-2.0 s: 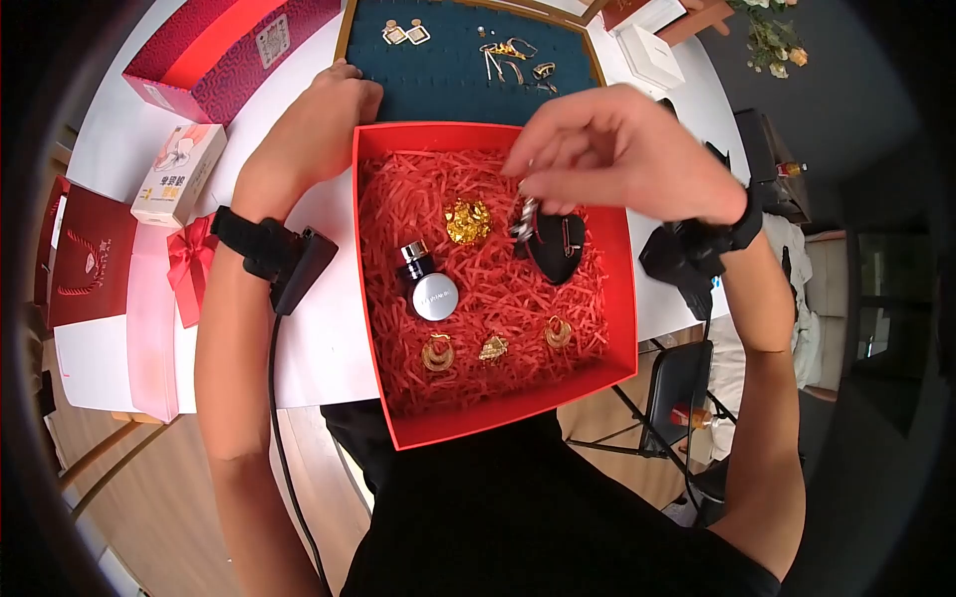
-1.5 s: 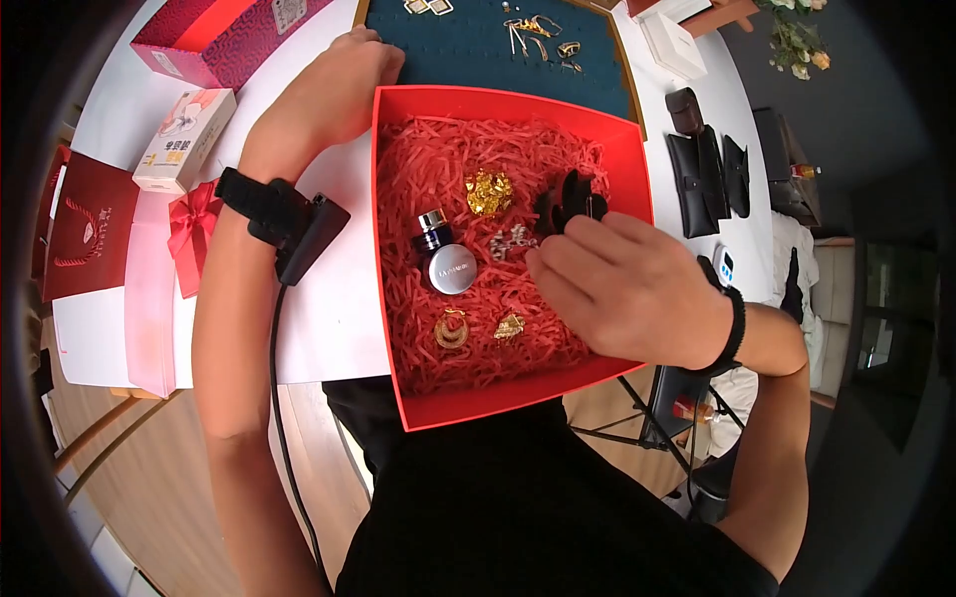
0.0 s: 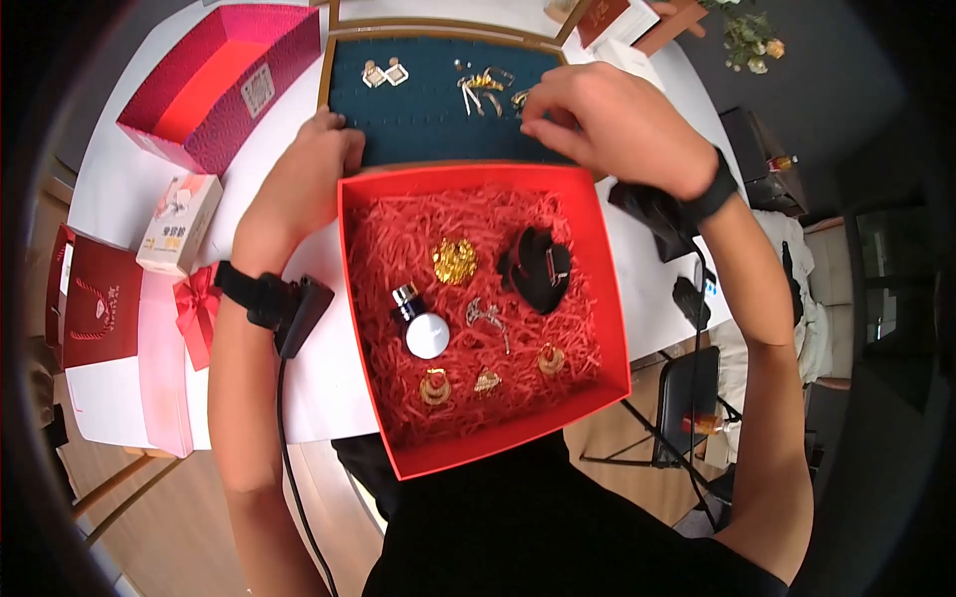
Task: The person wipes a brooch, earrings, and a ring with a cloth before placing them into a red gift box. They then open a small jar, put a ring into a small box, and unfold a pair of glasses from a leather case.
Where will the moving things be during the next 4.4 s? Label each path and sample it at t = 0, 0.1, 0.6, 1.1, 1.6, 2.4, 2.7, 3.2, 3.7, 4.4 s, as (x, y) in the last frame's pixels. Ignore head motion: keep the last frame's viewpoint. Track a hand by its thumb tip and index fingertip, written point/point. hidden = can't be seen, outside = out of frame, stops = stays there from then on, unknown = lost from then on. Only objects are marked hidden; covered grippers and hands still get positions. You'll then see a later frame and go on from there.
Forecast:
thin gold hoop: (499, 76) (499, 76) (496, 74) (462, 131) (402, 252) (396, 258) stops
ornate jeweled ring: (520, 100) (520, 100) (520, 100) (520, 100) (520, 100) (520, 100) (520, 100) (533, 151) (492, 219) (499, 230)
right hand: (542, 126)/(544, 119) (539, 99)/(539, 94) (514, 70)/(514, 67) unknown

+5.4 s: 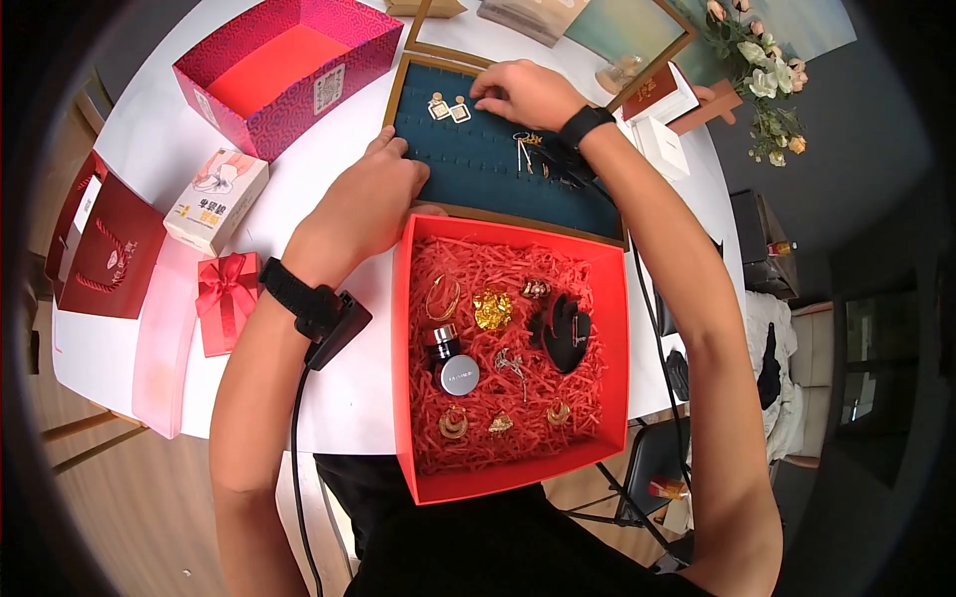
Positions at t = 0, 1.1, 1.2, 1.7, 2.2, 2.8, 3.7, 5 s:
square drop earring: (460, 112) (460, 112) (460, 112) (462, 117) (544, 145) (500, 447) (429, 456) (432, 446)

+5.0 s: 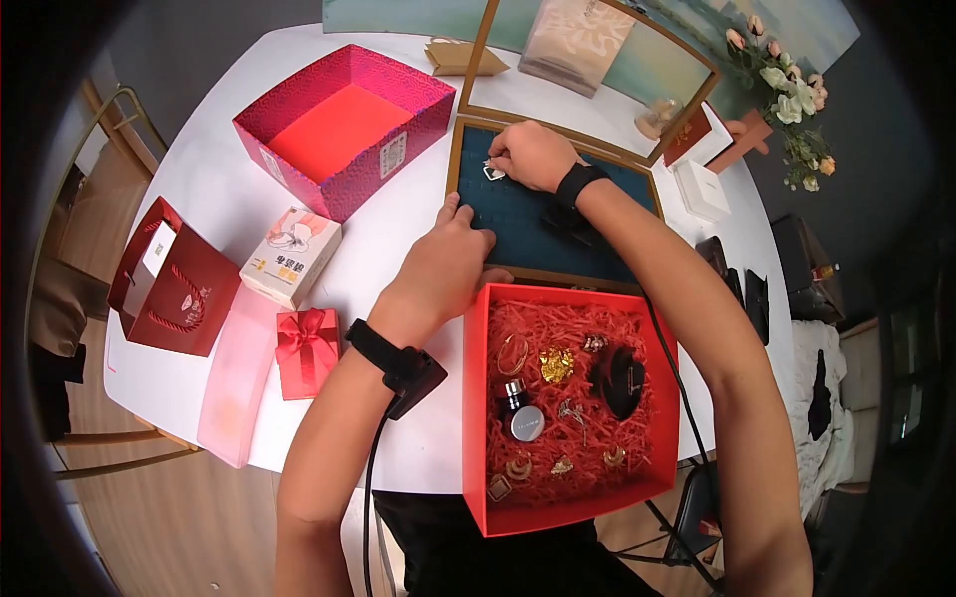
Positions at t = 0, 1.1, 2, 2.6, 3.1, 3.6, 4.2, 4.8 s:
square drop earring: (493, 170) (495, 178) (648, 422) (638, 434) (656, 335) (631, 341) stops
left hand: (502, 278)/(476, 257) (501, 276)/(472, 258) (482, 264)/(463, 253) (478, 261)/(460, 252) (482, 262)/(464, 254) (479, 257)/(464, 257) (479, 261)/(465, 258) (500, 274)/(469, 258)
right hand: (494, 165)/(496, 156) (486, 172)/(497, 170) (674, 420)/(676, 409) (657, 441)/(662, 431) (684, 345)/(685, 338) (651, 328)/(650, 328) (673, 306)/(672, 298) (648, 286)/(642, 280)

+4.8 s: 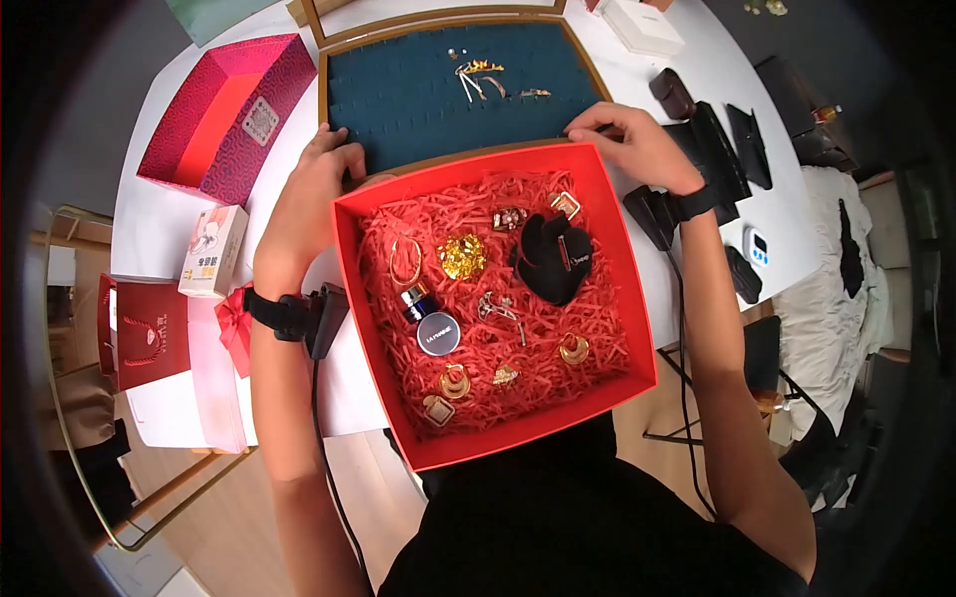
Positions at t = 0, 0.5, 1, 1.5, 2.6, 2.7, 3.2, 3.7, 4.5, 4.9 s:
pink patterned box lid: (227, 116) (227, 116) (225, 119) (186, 75) hidden hidden (432, 103) (521, 193) (508, 283) (500, 304)
left hand: (381, 182)/(345, 180) (370, 172)/(331, 174) (222, 170)/(206, 163) (162, 113)/(148, 121) unknown

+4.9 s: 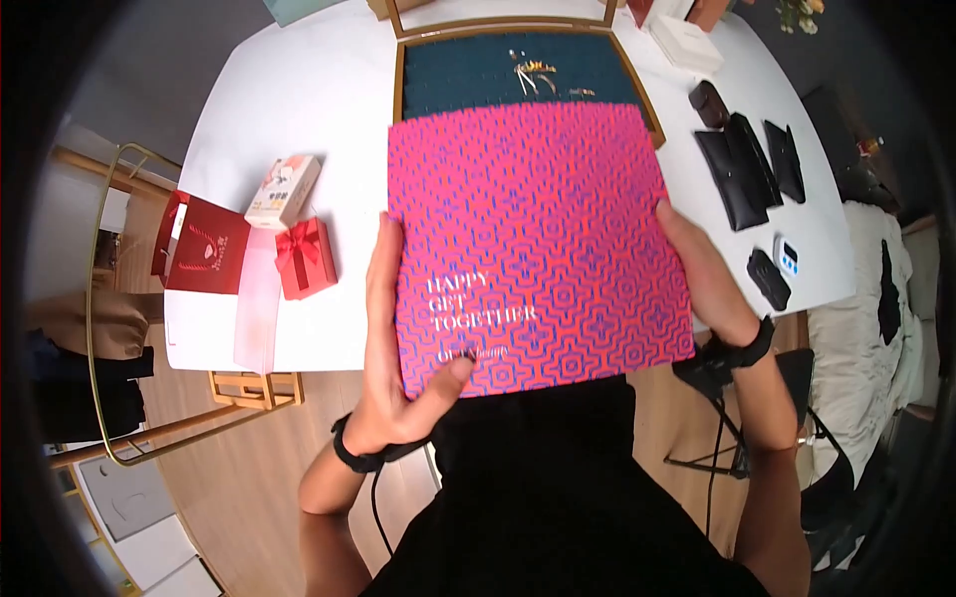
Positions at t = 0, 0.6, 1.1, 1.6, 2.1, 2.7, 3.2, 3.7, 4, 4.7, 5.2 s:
pink patterned box lid: (535, 251) (540, 265) (542, 253) (405, 114) (283, 81) (290, 95) (296, 81) stops
red gift box with shredded paper: hidden hidden hidden hidden (273, 133) hidden hidden (305, 128) stops
brown leather glasses case: (708, 104) (708, 104) (708, 104) (708, 104) (708, 104) (708, 104) (708, 104) (707, 104) (707, 103) (705, 95) (464, 52)
left hand: (461, 359)/(389, 231) (462, 342)/(406, 248) (418, 321)/(424, 271) (198, 171)/(252, 152) (196, 90)/(218, 96) (232, 100)/(236, 107) (253, 96)/(250, 82) (331, 57)/(309, 100) (355, 64)/(333, 106) (387, 86)/(360, 129) (390, 72)/(455, 67)
right hand: (664, 202)/(620, 199) (650, 233)/(623, 222) (659, 238)/(620, 241) (527, 32)/(488, 61) (323, 4)/(320, 44) (308, 43)/(355, 46) (319, 32)/(336, 52) (667, 57)/(671, 67) (704, 91)/(714, 91) (708, 100)/(713, 77) (468, 57)/outside

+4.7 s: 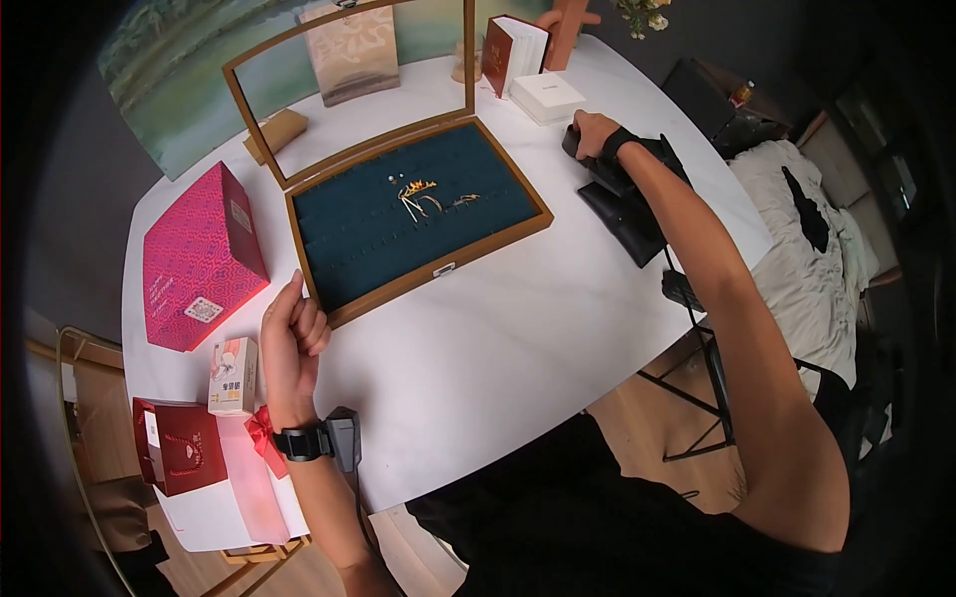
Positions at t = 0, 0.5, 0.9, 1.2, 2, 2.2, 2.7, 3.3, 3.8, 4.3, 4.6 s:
brown leather glasses case: (575, 142) (349, 227) (289, 269) (324, 273) (339, 304) (340, 304) (334, 296) (320, 277) (325, 274) (300, 272) (299, 284)
folding glasses: hidden hidden hidden hidden (323, 265) (323, 263) (318, 257) (316, 253) (321, 204) (330, 154) (336, 160)
left hand: (293, 273)/(285, 322) (295, 276)/(347, 242) (255, 296)/(299, 257) (280, 282)/(325, 259) (304, 306)/(352, 255) (304, 303)/(355, 256) (297, 305)/(349, 261) (312, 291)/(312, 256) (330, 290)/(308, 252) (280, 288)/(305, 250) (275, 294)/(305, 258)
right hand: (579, 150)/(578, 123) (359, 251)/(328, 155) (300, 272)/(256, 233) (308, 215)/(297, 199) (311, 215)/(300, 205) (313, 214)/(301, 208) (313, 211)/(299, 190) (313, 222)/(325, 223) (328, 226)/(329, 226) (387, 96)/(377, 104) (380, 99)/(367, 109)

